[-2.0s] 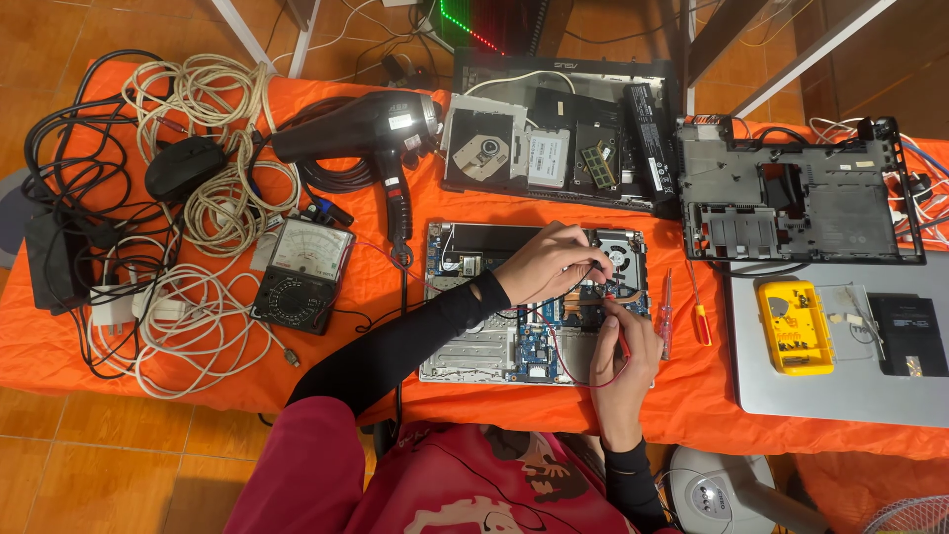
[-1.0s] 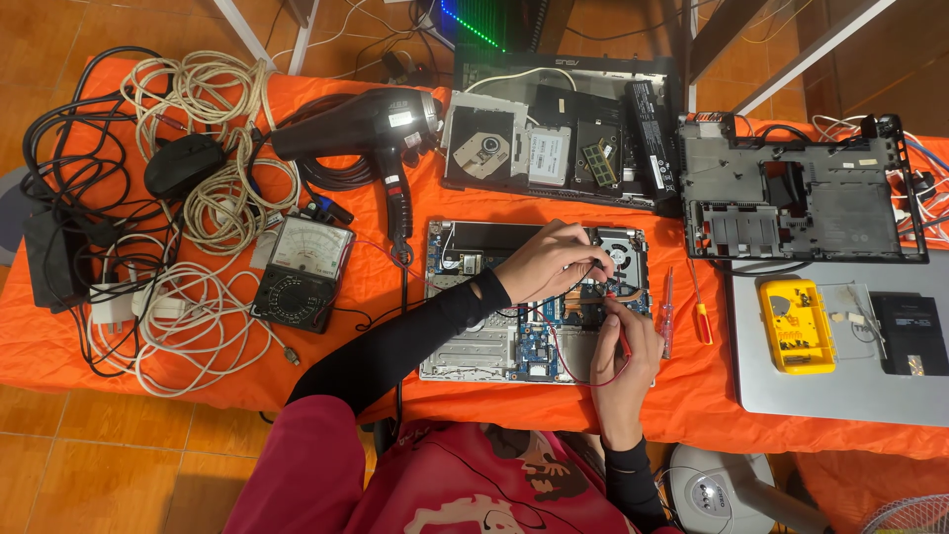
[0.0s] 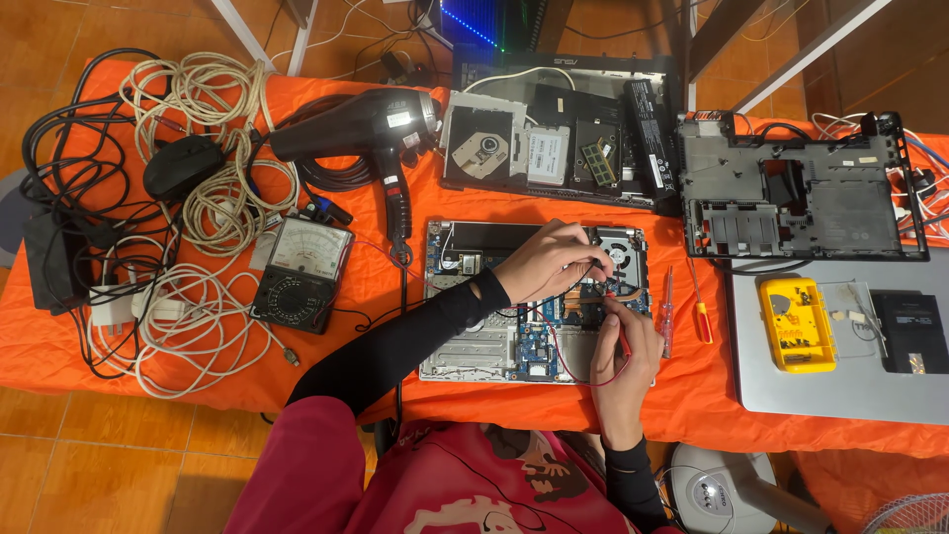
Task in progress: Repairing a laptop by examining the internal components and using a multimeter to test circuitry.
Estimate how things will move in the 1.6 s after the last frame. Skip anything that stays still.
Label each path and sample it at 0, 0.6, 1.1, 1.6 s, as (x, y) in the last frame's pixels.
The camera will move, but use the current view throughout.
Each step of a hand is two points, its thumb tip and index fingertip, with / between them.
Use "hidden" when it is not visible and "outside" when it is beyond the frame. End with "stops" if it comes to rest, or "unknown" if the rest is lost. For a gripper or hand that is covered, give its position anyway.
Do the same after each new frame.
left hand: (591, 271)/(606, 270) (591, 271)/(606, 270) (600, 274)/(616, 273) (621, 287)/(619, 280)
right hand: (611, 318)/(608, 303) (613, 318)/(610, 303) (612, 324)/(606, 310) (628, 333)/(623, 317)

